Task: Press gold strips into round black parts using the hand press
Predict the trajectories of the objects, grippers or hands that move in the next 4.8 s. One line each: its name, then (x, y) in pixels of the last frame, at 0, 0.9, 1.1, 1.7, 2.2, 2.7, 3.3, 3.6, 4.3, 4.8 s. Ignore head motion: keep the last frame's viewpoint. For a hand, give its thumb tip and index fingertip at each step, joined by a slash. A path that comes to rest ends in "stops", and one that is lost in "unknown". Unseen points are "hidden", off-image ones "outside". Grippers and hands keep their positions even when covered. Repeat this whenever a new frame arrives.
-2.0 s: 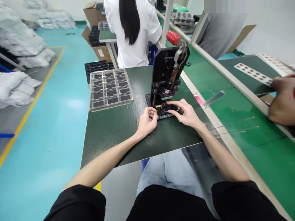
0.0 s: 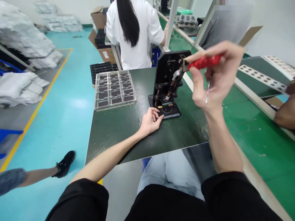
red-handled press lever: (204, 62) (176, 43) (176, 41) stops
round black part: (167, 110) (167, 110) (167, 110) (175, 111) (268, 123) (252, 99) (245, 105) stops
round black part: (201, 78) (201, 78) (201, 78) (201, 78) (201, 78) (201, 78) (206, 87) (223, 102) (180, 127) (172, 128)
thin metal rod tool: (208, 93) (204, 32) (219, 76) (173, 110) hidden hidden hidden hidden (194, 144) (203, 114)
left hand: (163, 116)/(158, 113) (162, 116)/(157, 113) (162, 116)/(157, 113) (160, 115)/(155, 112) (159, 114)/(153, 111) (159, 114)/(153, 110) (159, 115)/(154, 111) (159, 114)/(154, 112) (177, 127)/(176, 128) (170, 127)/(169, 126)
right hand: (194, 71)/(202, 57) (176, 28)/(178, 46) (198, 63)/(191, 79) (166, 112)/(170, 110) (253, 122)/(259, 123) (238, 97)/(246, 97) (204, 89)/(204, 86) (218, 107)/(219, 105) (175, 132)/(177, 132) (197, 116)/(188, 115)

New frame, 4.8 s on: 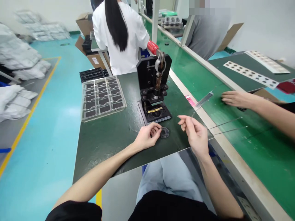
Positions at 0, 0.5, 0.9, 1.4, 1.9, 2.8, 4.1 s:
thin metal rod tool: (192, 116) (181, 103) (162, 109) (164, 107) (164, 108) (173, 125) (178, 123)
left hand: (162, 131)/(161, 130) (167, 140)/(166, 130) stops
right hand: (187, 119)/(178, 118) (183, 95)/(172, 99) (160, 107)/(158, 113) (160, 107)/(158, 110) (161, 106)/(160, 110) (169, 127)/(171, 132) (178, 128)/(171, 118)

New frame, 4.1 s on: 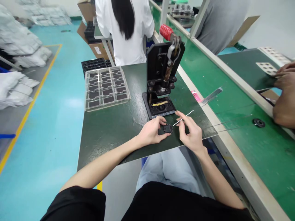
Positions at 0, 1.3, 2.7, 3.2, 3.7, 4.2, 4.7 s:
round black part: (166, 129) (166, 128) (166, 128) (167, 127) (168, 115) (162, 108) (162, 108)
thin metal rod tool: (183, 118) (175, 123) (192, 117) hidden hidden hidden hidden
left hand: (170, 135)/(165, 123) (171, 136)/(163, 122) (170, 135)/(161, 123) (170, 126)/(162, 118) (150, 108)/(145, 107) (151, 110)/(147, 108) (152, 110)/(148, 109)
right hand: (182, 123)/(175, 112) (169, 121)/(173, 125) (193, 116)/(188, 117) (171, 129)/(171, 124) (167, 120)/(168, 111) (162, 112)/(162, 104) (162, 112)/(162, 104)

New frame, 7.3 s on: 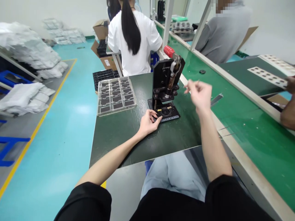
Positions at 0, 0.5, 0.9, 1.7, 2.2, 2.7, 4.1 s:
round black part: (166, 112) (165, 111) (188, 114) (274, 96) (269, 105) (262, 121) (262, 121)
round black part: (202, 72) (202, 72) (202, 72) (202, 72) (202, 72) (202, 72) (221, 84)
right hand: (187, 79)/(184, 90) (161, 111)/(167, 109) (178, 118)/(179, 112) (249, 100)/(254, 101) unknown

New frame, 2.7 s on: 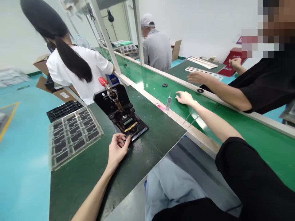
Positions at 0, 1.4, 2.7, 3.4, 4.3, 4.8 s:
round black part: (165, 85) (170, 89) (139, 159) (136, 157) (131, 158) (131, 158)
thin metal rod tool: hidden hidden (160, 153) (150, 125) (138, 123) (139, 123)
left hand: (131, 136)/(124, 137) (130, 136)/(125, 137) (149, 145)/(150, 142) (147, 146)/(147, 143) (153, 152)/(149, 144) (153, 152)/(150, 144)
right hand: (177, 97)/(176, 93) (170, 97)/(170, 89) (150, 151)/(151, 149) (150, 118)/(146, 125) (136, 122)/(138, 127) (138, 122)/(139, 128)

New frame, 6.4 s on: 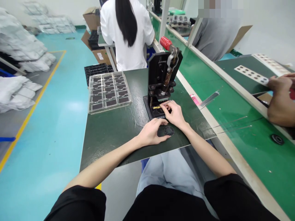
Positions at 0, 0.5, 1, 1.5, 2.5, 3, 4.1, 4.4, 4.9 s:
thin metal rod tool: (165, 104) (176, 101) (176, 122) (173, 123) (185, 126) (178, 131) (177, 123) (177, 123) (175, 124)
left hand: (169, 137)/(168, 126) (170, 136)/(167, 126) (169, 135)/(164, 123) (169, 135)/(164, 124) (174, 137)/(170, 124) (176, 138)/(174, 146) (170, 135)/(168, 122) stops
right hand: (161, 105)/(161, 109) (168, 103)/(167, 106) (169, 124)/(170, 128) (169, 124)/(169, 128) (186, 123)/(180, 112) (184, 135)/(186, 122) (175, 123)/(172, 126) (175, 124)/(172, 126) (174, 124)/(172, 128)

